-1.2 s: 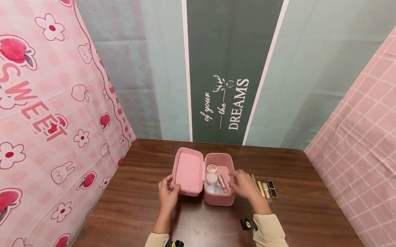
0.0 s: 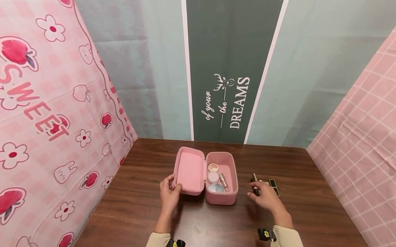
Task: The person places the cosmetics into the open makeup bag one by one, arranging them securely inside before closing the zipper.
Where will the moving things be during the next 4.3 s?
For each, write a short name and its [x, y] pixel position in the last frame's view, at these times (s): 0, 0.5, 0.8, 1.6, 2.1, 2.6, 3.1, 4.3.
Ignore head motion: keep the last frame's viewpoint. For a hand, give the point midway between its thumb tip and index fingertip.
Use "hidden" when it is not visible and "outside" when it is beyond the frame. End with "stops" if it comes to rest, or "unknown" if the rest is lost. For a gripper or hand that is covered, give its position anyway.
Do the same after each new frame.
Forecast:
black tube with rose-gold band: [254, 187] [254, 187] [254, 186] [251, 185] [247, 185] [247, 185] [252, 181] [247, 172]
right hand: [254, 192] [259, 189] [262, 188] [258, 192] [255, 193] [255, 194] [259, 190] [254, 181]

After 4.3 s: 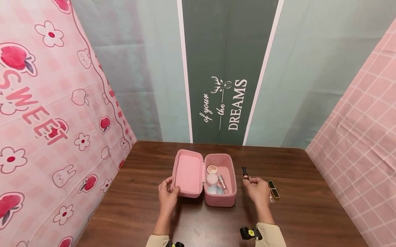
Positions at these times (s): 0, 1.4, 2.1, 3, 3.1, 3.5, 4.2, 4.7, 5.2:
black tube with rose-gold band: [245, 174] [230, 170] [230, 186] stops
right hand: [252, 183] [237, 178] [237, 177] [239, 186] [239, 187] [243, 188] [249, 198] [254, 199] [258, 196]

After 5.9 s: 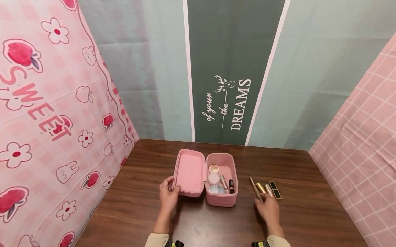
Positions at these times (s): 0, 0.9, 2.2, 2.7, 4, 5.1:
slim rose-gold makeup pencil: [256, 189] [250, 190] [253, 182] [246, 173] [231, 170] [227, 179]
right hand: [265, 200] [259, 203] [262, 197] [255, 187] [240, 179] [235, 179]

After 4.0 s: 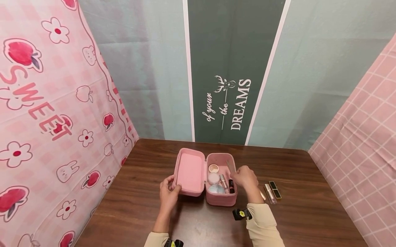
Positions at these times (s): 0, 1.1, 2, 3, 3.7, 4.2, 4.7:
slim rose-gold makeup pencil: [231, 169] [227, 179] stops
right hand: [240, 179] [235, 178] [232, 188] [245, 194] [257, 200] [262, 199] [264, 199]

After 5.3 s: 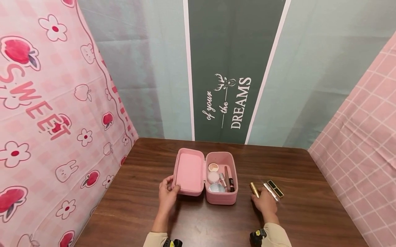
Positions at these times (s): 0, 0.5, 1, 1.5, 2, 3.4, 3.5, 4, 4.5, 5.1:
gold mascara tube: [255, 190] [255, 190] [255, 188] [258, 185] [258, 184] [241, 169] [239, 169] [233, 167] [225, 170] [221, 174]
right hand: [262, 196] [261, 197] [262, 194] [265, 192] [265, 191] [249, 179] [248, 178] [240, 176] [235, 171] [234, 172]

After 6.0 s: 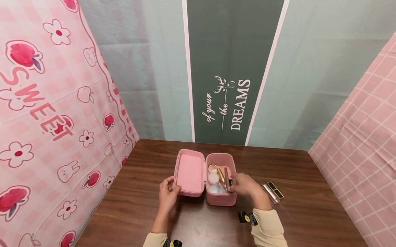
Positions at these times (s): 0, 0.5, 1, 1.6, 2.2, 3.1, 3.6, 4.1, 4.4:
right hand: [234, 186] [240, 185] [254, 189] [265, 195] [278, 198] [288, 202] [286, 202] [279, 205] [276, 205]

